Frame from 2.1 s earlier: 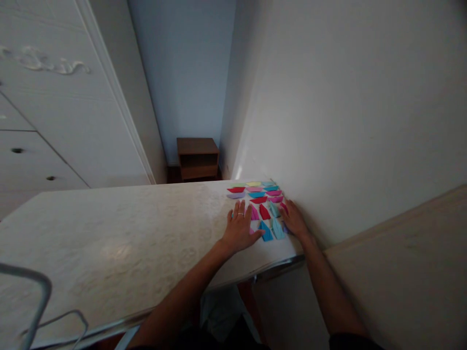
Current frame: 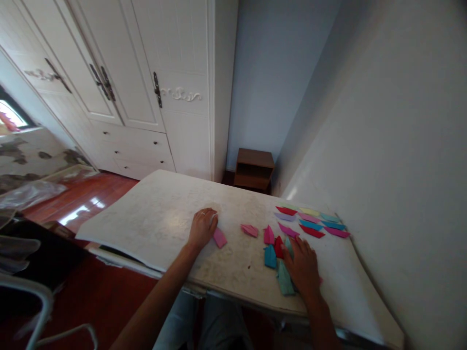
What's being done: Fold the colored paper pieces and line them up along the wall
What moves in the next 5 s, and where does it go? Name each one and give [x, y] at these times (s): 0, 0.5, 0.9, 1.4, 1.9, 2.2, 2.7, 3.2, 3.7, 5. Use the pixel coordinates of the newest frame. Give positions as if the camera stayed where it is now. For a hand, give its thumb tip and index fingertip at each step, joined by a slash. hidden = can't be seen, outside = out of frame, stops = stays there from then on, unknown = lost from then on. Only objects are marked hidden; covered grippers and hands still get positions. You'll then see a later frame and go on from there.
pink folded paper: [250, 230] [233, 220] [217, 213] stops
magenta folded paper: [269, 235] [242, 227] [224, 224] [224, 224] [224, 224] [224, 224] [224, 223] [224, 225] [221, 221] [209, 227]
blue folded paper: [270, 257] [241, 247] [220, 245] stops
red folded paper: [279, 247] [243, 236] [219, 231] [223, 234] stops
mint folded paper: [285, 278] [255, 265] [232, 262] stops
mint folded paper: [287, 244] [254, 230] [232, 228] [232, 228] [234, 228] [231, 226] hidden hidden hidden hidden
pink folded paper: [320, 281] [286, 264] [262, 251] hidden hidden hidden hidden hidden hidden hidden
magenta paper boat: [288, 230] [256, 219] [235, 216] stops
left hand: [216, 216]/[219, 213] [199, 214]/[202, 208] [198, 224]/[196, 210] [198, 229]/[198, 212] [201, 229]/[201, 219] [200, 225]/[198, 216] [218, 249]/[222, 235] [211, 236]/[215, 228] [200, 227]/[204, 223] [206, 232]/[206, 223]
right hand: [283, 247]/[288, 237] [254, 233]/[258, 225] [236, 231]/[242, 222] [237, 229]/[242, 221] [238, 229]/[243, 221] [240, 228]/[243, 218] [231, 227]/[223, 215] [228, 229]/[221, 219] [222, 225]/[221, 216] [217, 223]/[218, 219]

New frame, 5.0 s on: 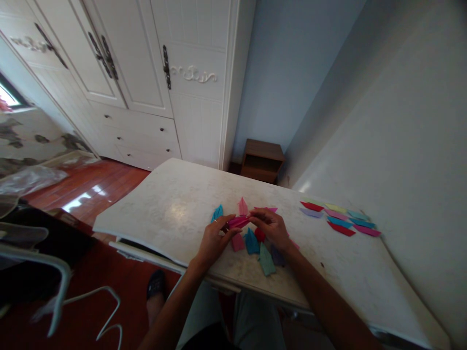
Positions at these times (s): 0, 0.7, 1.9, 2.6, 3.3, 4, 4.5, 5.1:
magenta folded paper: [238, 222] [241, 220] [241, 219] [237, 221] [240, 225] [230, 223] [203, 214] [206, 218]
left hand: [239, 228]/[236, 217] [237, 223]/[237, 220] [240, 229]/[238, 215] [239, 226]/[242, 224] [241, 229]/[242, 227] [229, 226]/[230, 227] [206, 213]/[199, 207] [258, 243]/[258, 228]
right hand: [250, 219]/[249, 214] [247, 223]/[247, 211] [251, 220]/[251, 211] [245, 226]/[242, 218] [244, 227]/[242, 229] [247, 225]/[243, 223] [245, 229]/[239, 229] [311, 204]/[311, 196]

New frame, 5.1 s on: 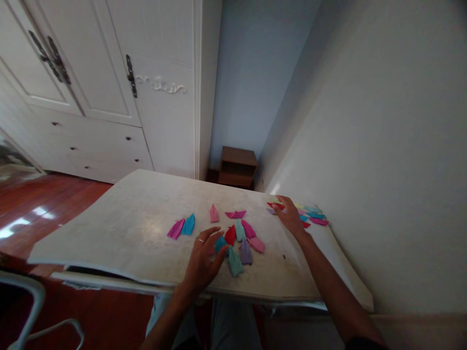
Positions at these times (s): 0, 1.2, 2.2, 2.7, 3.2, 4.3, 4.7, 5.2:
red paper boat: [276, 206] [248, 208] [200, 222] [175, 229] [155, 243] [168, 231] [168, 231] [169, 226]
lavender paper boat: [272, 211] hidden hidden hidden [221, 239] stops
pale green paper boat: hidden [238, 210] [203, 233] stops
yellow paper boat: [296, 206] [296, 206] [296, 206] [296, 206] [296, 206] [276, 216] [268, 219] [262, 222]
pink paper boat: [297, 212] [297, 212] [297, 212] [297, 212] [297, 212] [278, 222] [270, 225] [266, 228]
blue paper boat: [299, 218] [299, 218] [299, 218] [299, 218] [299, 218] [282, 226] [276, 229] [273, 231]
left hand: [225, 247]/[225, 233] [210, 245]/[214, 241] [199, 243]/[199, 233] [172, 236]/[161, 227] [149, 236]/[141, 229] [176, 234]/[172, 228] [175, 235]/[171, 228] [174, 237]/[173, 230]
right hand: [273, 205]/[274, 197] [238, 212]/[239, 201] [207, 228]/[203, 223] [183, 239]/[178, 225] [233, 236]/[229, 228] unknown

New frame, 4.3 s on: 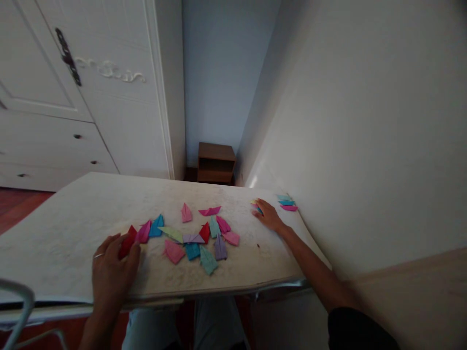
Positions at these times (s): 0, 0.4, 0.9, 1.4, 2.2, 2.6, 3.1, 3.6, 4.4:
yellow paper boat: [246, 210] [242, 213] [236, 216] [231, 219] stops
pink paper boat: [248, 216] [244, 219] [240, 222] [236, 225] [224, 215] [174, 270] [166, 259] [172, 260] [172, 260]
blue paper boat: [254, 219] [250, 221] [247, 224] stops
left hand: [138, 243]/[134, 236] [137, 244]/[133, 236] [135, 247]/[136, 239] [135, 248]/[138, 241] [130, 253]/[135, 245] [128, 253]/[135, 246] [131, 253]/[137, 246] [141, 253]/[144, 243] [139, 249]/[140, 241]

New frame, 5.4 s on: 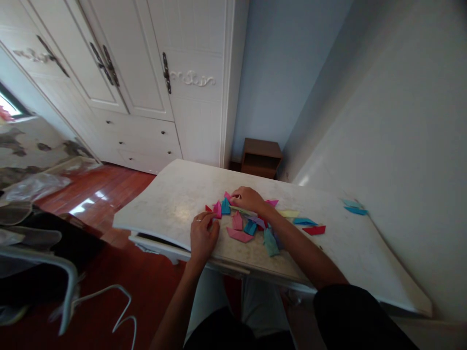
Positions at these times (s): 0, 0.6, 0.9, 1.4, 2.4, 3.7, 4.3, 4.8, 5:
blue folded paper: [250, 227] [250, 227] [250, 227] [250, 227] [250, 227] [250, 227] [218, 216] stops
mint folded paper: [271, 243] [271, 243] [271, 243] [271, 243] [271, 243] [266, 243] [227, 215] [232, 215] [232, 215]
mint folded paper: [270, 216] [270, 216] [270, 216] [270, 216] hidden hidden [224, 200] [233, 198] [233, 198]
pink folded paper: [289, 232] [289, 232] [289, 232] [289, 232] [289, 232] hidden hidden [252, 206] [253, 206]
magenta paper boat: [272, 203] [272, 203] [272, 203] [272, 203] [263, 204] [262, 202] [240, 189] [236, 185] [236, 185]
lavender paper boat: [257, 220] [257, 220] [257, 220] [257, 220] [257, 220] [257, 220] [213, 201] hidden hidden
blue paper boat: [305, 222] [305, 222] [305, 222] [305, 222] [305, 222] [305, 222] [305, 222] [305, 222] [295, 223]
red paper boat: [314, 230] [314, 230] [314, 230] [314, 230] [314, 230] [314, 230] [314, 230] [314, 230] [301, 240]
blue paper boat: [355, 210] [352, 209] [351, 208] [324, 211] [276, 200] stops
left hand: [215, 220]/[217, 215] [217, 220]/[218, 215] [217, 219]/[216, 214] [217, 220]/[216, 215] [214, 221]/[217, 217] [239, 210]/[238, 200] [201, 191]/[203, 194] [201, 197]/[204, 189] [188, 197]/[189, 192]
right hand: [232, 199]/[231, 198] [342, 203]/[335, 194] [357, 215]/[345, 204] [329, 216]/[321, 209] [270, 213]/[266, 209] [258, 228]/[261, 211] [227, 204]/[224, 195] [254, 209]/[255, 195] [288, 212]/[293, 203]

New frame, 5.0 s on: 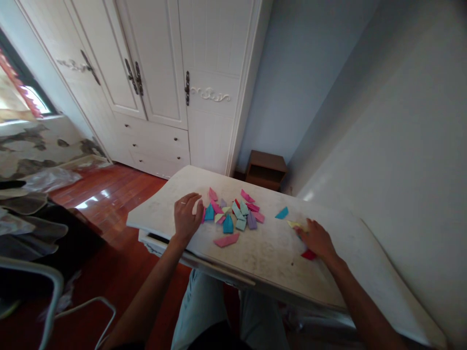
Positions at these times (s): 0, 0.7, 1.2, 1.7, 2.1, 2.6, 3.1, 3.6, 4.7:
blue folded paper: [228, 225] [241, 231] [245, 229] [238, 225] [230, 217] stops
lavender folded paper: [252, 222] [256, 217] hidden hidden hidden [280, 230] [279, 236] [276, 238] hidden
yellow paper boat: [293, 225] [264, 211] hidden hidden hidden hidden hidden hidden hidden
blue paper boat: [302, 236] [263, 238] [260, 237] [260, 231] [260, 231] [260, 231] [260, 231] hidden hidden
red paper boat: [309, 255] hidden hidden [269, 234] [269, 234] [269, 234] [269, 234] [256, 241] [245, 245]
blue paper boat: [282, 213] [282, 213] [282, 213] [282, 213] [282, 213] [282, 213] [282, 213] [282, 213] [251, 200]
left hand: [202, 202]/[202, 197] [230, 230]/[227, 212] [241, 226]/[241, 209] [237, 218]/[238, 209] [226, 209]/[224, 200] [222, 202]/[221, 197] [230, 207]/[229, 198] [268, 225]/[271, 213] [255, 231]/[258, 218]
right hand: [294, 226]/[299, 217] [255, 232]/[259, 213] [246, 217]/[248, 201] [251, 210]/[252, 199] [267, 208]/[268, 200] [282, 221]/[283, 211] [279, 236]/[277, 223] [273, 247]/[268, 232] [263, 211]/[253, 204]

